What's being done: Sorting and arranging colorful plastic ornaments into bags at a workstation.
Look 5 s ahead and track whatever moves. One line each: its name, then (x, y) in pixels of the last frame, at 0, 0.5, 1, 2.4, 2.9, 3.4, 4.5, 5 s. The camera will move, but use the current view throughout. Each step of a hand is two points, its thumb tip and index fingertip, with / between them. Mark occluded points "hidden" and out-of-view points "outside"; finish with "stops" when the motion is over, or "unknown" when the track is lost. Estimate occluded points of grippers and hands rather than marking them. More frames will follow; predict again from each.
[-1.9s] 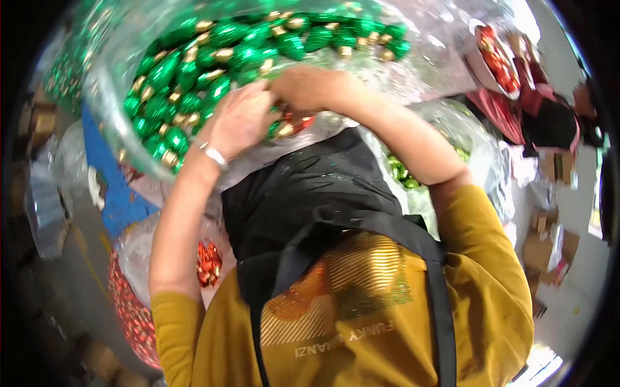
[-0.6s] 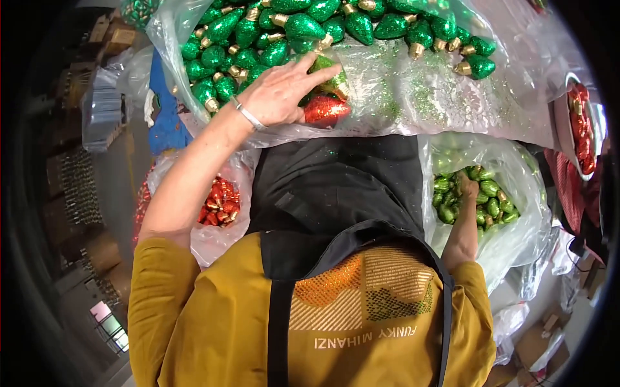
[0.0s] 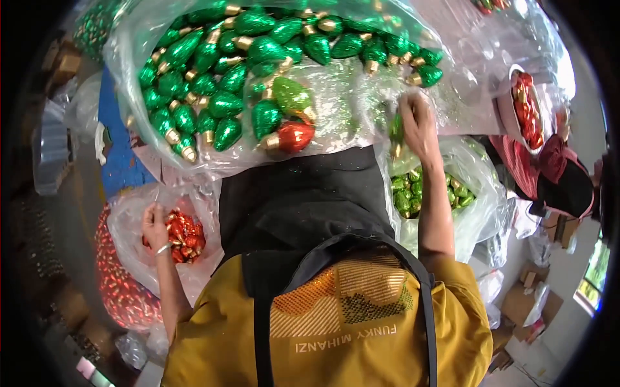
clear plastic jar: (283, 114) (283, 114) (283, 114) (283, 114) (283, 114) (283, 114) (292, 124) (288, 125)
lime glitter bulb ornament: (396, 134) hidden hidden (363, 111) (360, 114) (379, 111) hidden (273, 107)
red glitter bulb ornament: hidden (196, 245) hidden (289, 101) (304, 88) (298, 77) (285, 90) (273, 101)
green glitter bulb ornament: hidden hidden hidden (349, 89) (349, 89) (349, 89) (302, 142) (286, 139)
left hand: (158, 204)/(158, 202) (197, 243)/(198, 244) (236, 149)/(236, 151) (283, 114)/(285, 85) (288, 89)/(300, 59) (291, 93)/(303, 68) (283, 103)/(296, 81) (272, 89)/(279, 77)
right hand: (401, 104)/(404, 98) (409, 90)/(419, 85) (408, 110)/(417, 90) (364, 101)/(373, 93) (366, 102)/(370, 97) (366, 105)/(378, 102) (303, 111)/(305, 110) (267, 85)/(271, 79)

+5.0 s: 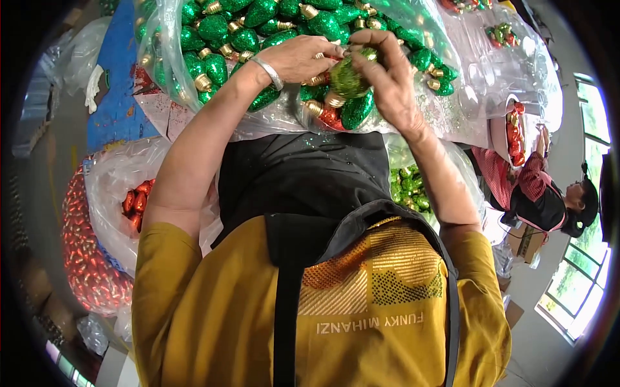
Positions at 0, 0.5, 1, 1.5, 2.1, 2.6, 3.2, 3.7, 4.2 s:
clear plastic jar: (332, 100) (329, 101) (339, 101) (340, 94) (342, 94) (345, 79) (377, 79) (501, 40) (464, 14)
lime glitter bulb ornament: (349, 77) (331, 101) (331, 97) (336, 94) (343, 101) (346, 88) (377, 86) (508, 33) (467, 5)
red glitter bulb ornament: (325, 74) (331, 70) (338, 65) (346, 60) (350, 61) (355, 54) (394, 58) (519, 35) (476, 2)
green glitter bulb ornament: (356, 109) (351, 121) (355, 115) (360, 97) (365, 81) (369, 73) (398, 81) (517, 50) (478, 18)
left hand: (329, 62)/(335, 54) (331, 66)/(339, 61) (337, 61)/(346, 56) (340, 59)/(355, 40) (326, 114)/(348, 84) (332, 108)/(353, 68) (352, 113)/(379, 89) (253, 111)/(251, 97) (264, 128)/(262, 120)
right hand: (354, 56)/(351, 53) (322, 95)/(326, 57) (337, 91)/(343, 57) (335, 81)/(337, 68) (348, 133)/(358, 109) (355, 116)/(358, 97) (381, 117)/(390, 111) (497, 48)/(505, 53) (480, 21)/(492, 29)

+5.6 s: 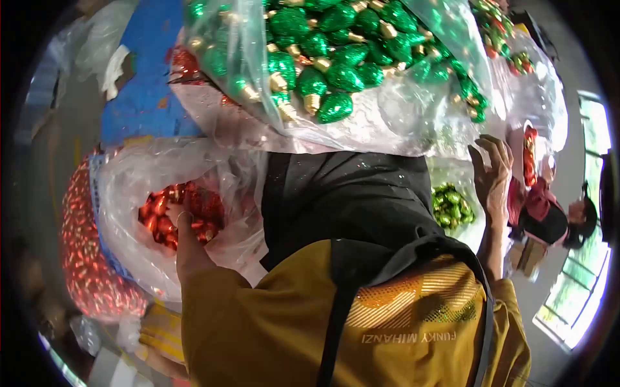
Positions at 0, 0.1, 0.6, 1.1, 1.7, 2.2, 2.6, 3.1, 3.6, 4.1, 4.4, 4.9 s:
red glitter bulb ornament: hidden hidden (214, 206) (240, 216) (334, 152) (474, 71) (437, 111) (445, 112) (421, 112) (421, 116) stops
lime glitter bulb ornament: hidden hidden hidden hidden (509, 164) (470, 121) (470, 121) (470, 121) (437, 103) (410, 92) (399, 87) (398, 90)
green glitter bulb ornament: hidden hidden hidden hidden (335, 77) (493, 45) (451, 84) (435, 129) stops
left hand: (184, 200)/(166, 203) (179, 209)/(164, 208) (210, 214)/(202, 195) (253, 226)/(254, 211) (320, 75)/(328, 68) (494, 66)/(489, 24) (449, 95)/(451, 66) (411, 110)/(428, 94) (416, 90)/(425, 84) (414, 89)/(420, 83) (416, 87)/(419, 81) (418, 96)/(420, 92)
right hand: (477, 148)/(481, 141) (476, 153)/(479, 148) (449, 186)/(450, 185) (412, 212)/(415, 213) (489, 163)/(513, 148) (452, 109)/(456, 99) (458, 109)/(460, 106) (465, 117)/(466, 114) (402, 107)/(390, 99) (405, 112)/(402, 98) (417, 107)/(414, 98) (397, 115)/(396, 104)

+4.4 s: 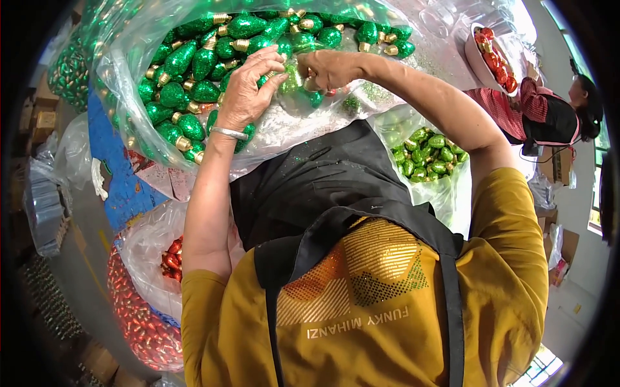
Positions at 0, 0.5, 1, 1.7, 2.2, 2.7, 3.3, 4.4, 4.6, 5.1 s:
clear plastic jar: (306, 83) (314, 94) (306, 89) (302, 100) (302, 100) (302, 100) (302, 100) (303, 109) (298, 108) (297, 110)
red glitter bulb ornament: (330, 91) (333, 92) (335, 93) (314, 95) (314, 95) (314, 95) (314, 95) (306, 100) (303, 98) hidden
lime glitter bulb ornament: (289, 79) (290, 81) (292, 83) (286, 96) (286, 96) (286, 96) (286, 96) (276, 108) (273, 103) hidden
green glitter bulb ornament: (314, 96) (314, 96) (319, 105) (308, 119) (308, 119) (308, 119) (308, 119) (314, 121) hidden hidden
red glitter bulb ornament: hidden hidden hidden hidden hidden hidden (166, 150) (316, 120) hidden hidden
lime glitter bulb ornament: hidden hidden hidden hidden hidden (402, 164) (361, 124) (353, 108) (374, 77) (343, 95)
left hand: (284, 75)/(283, 69) (289, 83)/(287, 78) (282, 93)/(278, 82) (166, 135)/(165, 128) (211, 256)/(210, 256) (222, 234)/(216, 230) (180, 164)/(147, 132) (301, 134)/(308, 125) (300, 127)/(306, 123) (296, 128)/(304, 122)
right hand: (313, 85)/(310, 79) (310, 101)/(305, 91) (312, 94)/(306, 72) (404, 164)/(409, 160) (421, 159)/(414, 145) (397, 178)/(398, 165) (356, 125)/(339, 106) (347, 108)/(348, 96) (368, 46)/(358, 48) (281, 90)/(279, 74)

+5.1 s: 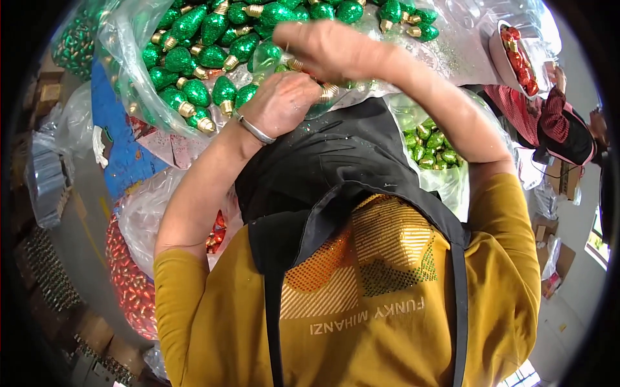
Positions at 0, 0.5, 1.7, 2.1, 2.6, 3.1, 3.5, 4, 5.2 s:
red glitter bulb ornament: hidden hidden hidden (313, 65) (309, 67) (305, 69) (303, 70) (300, 71) hidden
red glitter bulb ornament: hidden hidden (323, 91) (313, 91) (300, 89) (292, 93) (297, 87) (290, 96) (299, 82)
lime glitter bulb ornament: (359, 69) (333, 82) (325, 82) stops
lime glitter bulb ornament: hidden hidden hidden hidden (322, 42) (390, 8) hidden hidden hidden
green glitter bulb ornament: hidden hidden hidden hidden hidden hidden hidden (293, 5) (296, 54)
left hand: (305, 99)/(315, 93) (306, 102)/(320, 95) (299, 98)/(327, 79) (297, 117)/(312, 85) (278, 102)/(284, 88) (273, 97)/(277, 84) (295, 106)/(297, 81) (278, 109)/(278, 92) (164, 200)/(163, 197)
right hand: (292, 57)/(292, 41) (307, 77)/(297, 63) (428, 127)/(431, 131) (408, 137)/(410, 139) (343, 56)/(324, 3) (390, 20)/outside (408, 71)/(414, 59) (305, 22)/outside (422, 46)/(421, 45)

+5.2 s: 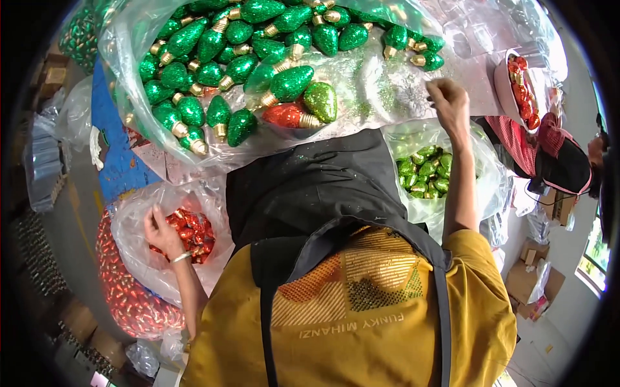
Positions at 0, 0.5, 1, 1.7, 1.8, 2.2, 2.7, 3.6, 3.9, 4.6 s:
clear plastic jar: (298, 102) (298, 102) (298, 102) (298, 102) (298, 102) (298, 102) (298, 102) (299, 101) (306, 94) (303, 86)
red glitter bulb ornament: (285, 116) (285, 116) (285, 116) (285, 116) (285, 116) (285, 116) (285, 116) (313, 112) (315, 107) (311, 94)
red glitter bulb ornament: hidden hidden hidden (215, 120) (283, 93) (323, 68) (289, 66) (289, 63) (293, 71) (285, 70)
green glitter bulb ornament: hidden hidden (356, 40) (356, 40) (356, 40) (347, 36) (351, 30) (282, 101) (318, 67) (311, 52)
left hand: (157, 208)/(156, 205) (200, 236)/(200, 237) (200, 221)/(201, 218) (216, 136)/(209, 98) (279, 111)/(293, 77) (316, 76)/(339, 57) (289, 71)/(297, 47) (281, 75)/(291, 52) (288, 80)/(292, 56) (293, 75)/(297, 40)
right hand: (426, 80)/(425, 79) (430, 159)/(431, 157) (411, 168)/(414, 166) (386, 173)/(383, 166) (417, 148)/(414, 156) (324, 27)/(343, 21) (358, 14)/(366, 14) (305, 99)/(292, 75) (342, 45)/(337, 22) (333, 69)/(327, 51)

